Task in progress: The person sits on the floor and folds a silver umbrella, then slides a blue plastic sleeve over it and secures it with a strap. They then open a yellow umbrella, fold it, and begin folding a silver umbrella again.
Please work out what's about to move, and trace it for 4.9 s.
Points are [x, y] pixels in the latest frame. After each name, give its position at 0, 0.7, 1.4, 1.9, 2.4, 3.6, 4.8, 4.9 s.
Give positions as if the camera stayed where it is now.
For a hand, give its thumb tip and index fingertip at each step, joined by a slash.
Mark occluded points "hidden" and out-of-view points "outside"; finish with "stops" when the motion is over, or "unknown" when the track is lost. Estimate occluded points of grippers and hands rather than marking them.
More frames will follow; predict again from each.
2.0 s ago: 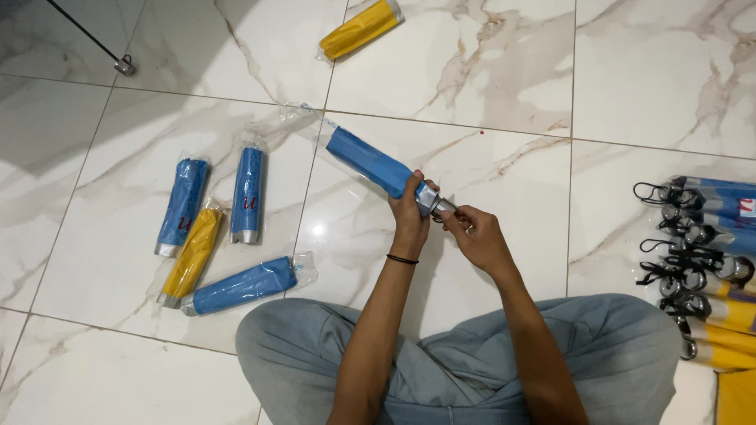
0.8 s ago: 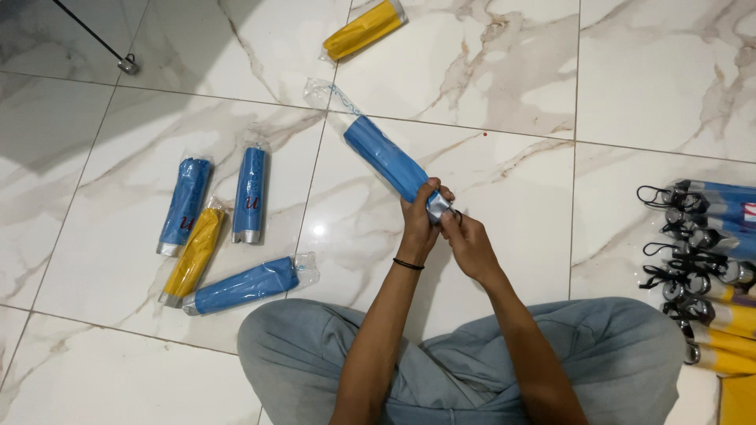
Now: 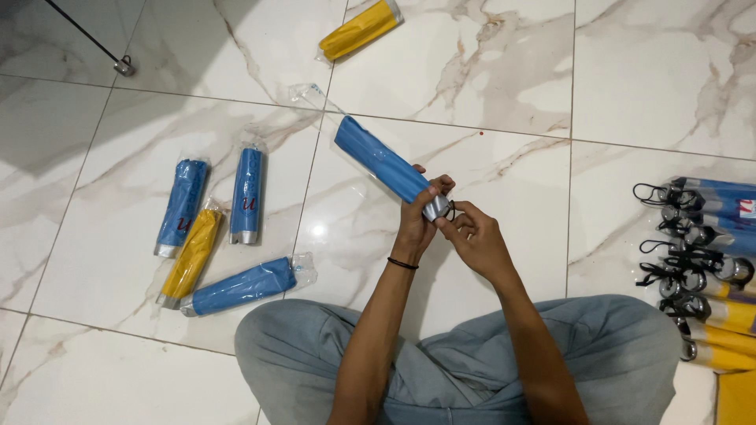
folded blue umbrella in plastic sleeve: [387, 166] [403, 165] [421, 170] [433, 175] [448, 182] [441, 188] [421, 204] [421, 203]
left hand: [437, 185]/[425, 171] [442, 192]/[440, 177] [462, 207]/[458, 184] [475, 215]/[464, 179] [479, 221]/[468, 184] [455, 192]/[475, 178] [387, 166]/[400, 158] [402, 164]/[401, 164]
right hand: [439, 220]/[444, 211] [470, 195]/[455, 190] [465, 205]/[467, 188] [496, 193]/[498, 182] [488, 201]/[492, 181] [451, 213]/[454, 189] [435, 229]/[435, 209] [433, 229]/[434, 209]

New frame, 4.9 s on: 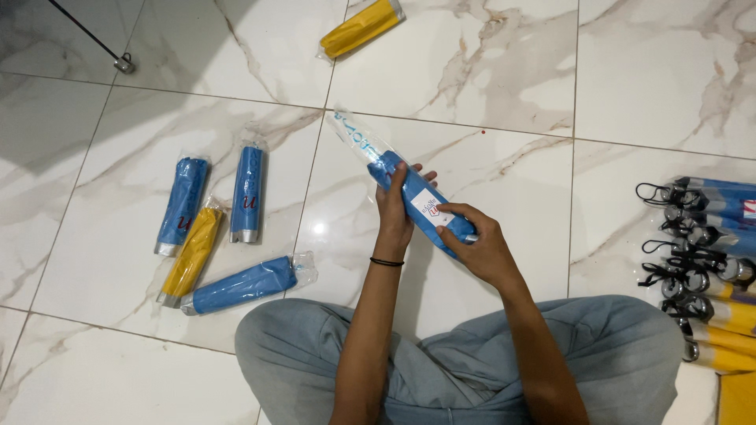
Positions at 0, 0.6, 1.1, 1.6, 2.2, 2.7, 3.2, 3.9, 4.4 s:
folded blue umbrella in plastic sleeve: [423, 203] [420, 206] [422, 206] [424, 206] [417, 199] [409, 187] [411, 188] [430, 174] [431, 196]
left hand: [404, 163]/[403, 163] [370, 169]/[403, 164] [384, 173]/[418, 171] [393, 172]/[429, 172] [388, 172]/[420, 171] [392, 174]/[424, 175] [400, 178]/[430, 177] [430, 177]/[460, 178] [381, 165]/[406, 161]
right hand: [435, 229]/[436, 209] [435, 231]/[435, 209] [442, 236]/[459, 202] [444, 226]/[453, 216] [448, 257]/[453, 206] [444, 233]/[437, 207] [440, 223]/[438, 191] [447, 215]/[448, 206] [463, 221]/[465, 205]

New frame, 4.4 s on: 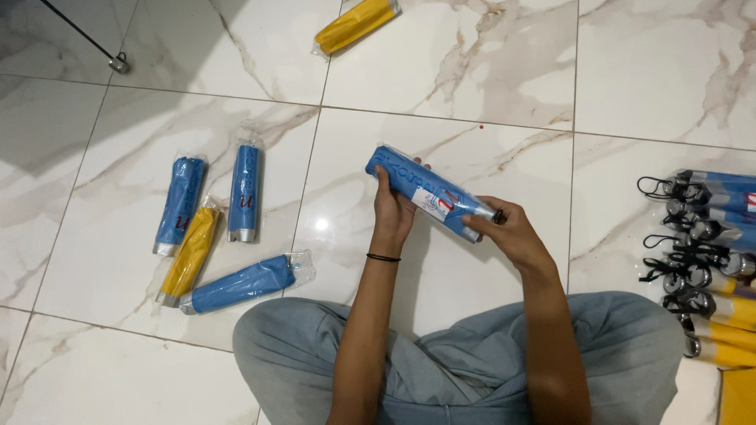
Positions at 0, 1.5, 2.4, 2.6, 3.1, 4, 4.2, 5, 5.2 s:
folded blue umbrella in plastic sleeve: [428, 194] [475, 231] [450, 216] [451, 217] [486, 217] outside outside outside outside
left hand: [377, 163]/[403, 158] [473, 238]/[464, 235] [467, 184]/[457, 206] [470, 180]/[469, 203] [492, 228]/[475, 221] outside/[734, 167] outside outside outside
right hand: [460, 219]/[462, 202] [525, 175]/[518, 174] [450, 202]/[451, 184] [447, 196]/[443, 185] [490, 189]/[492, 184] [747, 246]/[742, 250] [753, 239]/[753, 243] outside [754, 222]/outside

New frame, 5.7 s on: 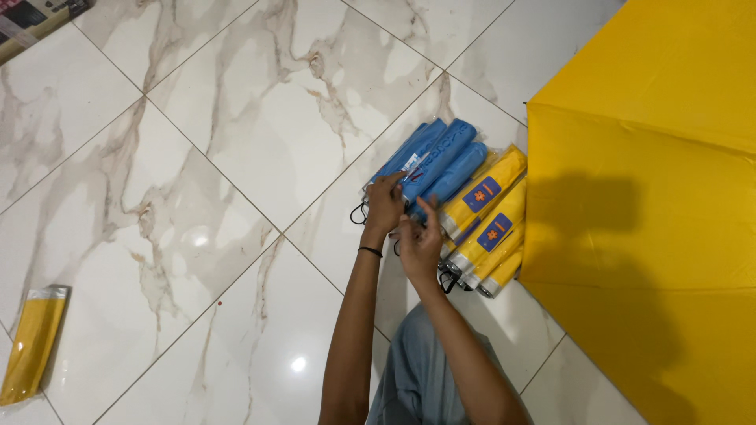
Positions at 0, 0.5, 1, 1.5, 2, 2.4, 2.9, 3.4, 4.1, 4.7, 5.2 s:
folded blue umbrella in plastic sleeve: [435, 163] [449, 183] stops
yellow umbrella with silver lining: [656, 201] [656, 201] outside outside outside outside outside [584, 32] [304, 95] [283, 48] outside
left hand: [399, 186]/[407, 172] [450, 195]/[460, 176] [631, 239]/[557, 233] [636, 305]/[577, 299] [729, 338]/[720, 316] outside outside [301, 235]/[305, 180] [91, 368]/[84, 329] [50, 354]/[46, 292] [239, 261]/[204, 225]
right hand: [407, 217]/[420, 195] [455, 222]/[458, 200] [600, 319]/[586, 307] [690, 393]/[701, 412] outside outside unknown

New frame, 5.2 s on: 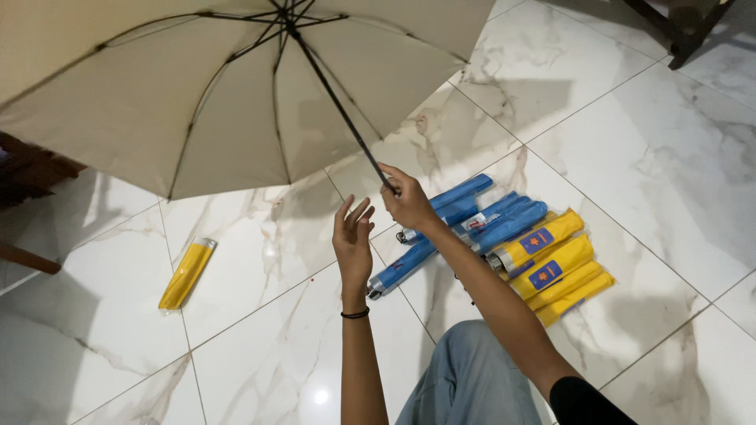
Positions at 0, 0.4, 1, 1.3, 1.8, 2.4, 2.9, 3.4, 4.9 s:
yellow umbrella with silver lining: [260, 65] [101, 197] [138, 294] [176, 294] [223, 301] [288, 270] [301, 255] [296, 247] [296, 247]
folded blue umbrella in plastic sleeve: [449, 216] [449, 216] [449, 216] [449, 216] [449, 216] [449, 216] hidden hidden [466, 207]
folded blue umbrella in plastic sleeve: [404, 268] [404, 268] [413, 257] [418, 258] [431, 230] [489, 210] [484, 201] [492, 200] [475, 220]
left hand: [366, 219]/[351, 195] [256, 257]/[217, 236] [142, 301]/[164, 298] [157, 294]/[152, 291] [162, 287]/[163, 279] [238, 246]/[243, 239] [310, 233]/[278, 248] [479, 217]/[468, 201] [440, 214]/[414, 217]
right hand: [386, 192]/[375, 166] [294, 293]/[269, 274] [378, 285]/[366, 263] [398, 291]/[386, 268] [407, 264]/[388, 248] [458, 238]/[446, 226] [447, 207]/[440, 209] [469, 210]/[465, 202] [482, 183]/[500, 170]

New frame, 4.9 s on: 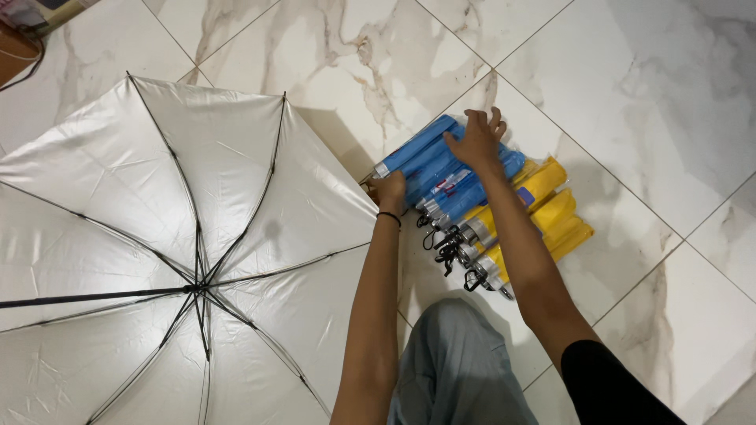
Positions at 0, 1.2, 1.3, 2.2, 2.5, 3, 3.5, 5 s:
yellow umbrella with silver lining: [197, 288] [197, 288] [197, 288] [175, 299] [167, 318] [201, 346] [186, 394] [206, 394]
folded blue umbrella in plastic sleeve: [415, 146] [431, 132] [433, 132] [426, 133] stops
folded blue umbrella in plastic sleeve: [428, 163] [439, 149] [442, 150] [437, 145] stops
folded blue umbrella in plastic sleeve: [439, 175] [451, 165] [453, 165] [448, 158] stops
left hand: [397, 177]/[367, 180] [407, 147]/[393, 167] [405, 150]/[392, 168] [164, 291]/[143, 279] [166, 315]/[132, 290] [171, 326]/[174, 314] [159, 373]/[132, 361] [227, 369]/[191, 347]
right hand: [445, 133]/[466, 114] [455, 129]/[473, 107] [459, 125]/[475, 103] [205, 252]/[190, 239] [184, 290]/[183, 273] [217, 314]/[219, 306] [222, 321]/[206, 311] [236, 333]/[217, 331]

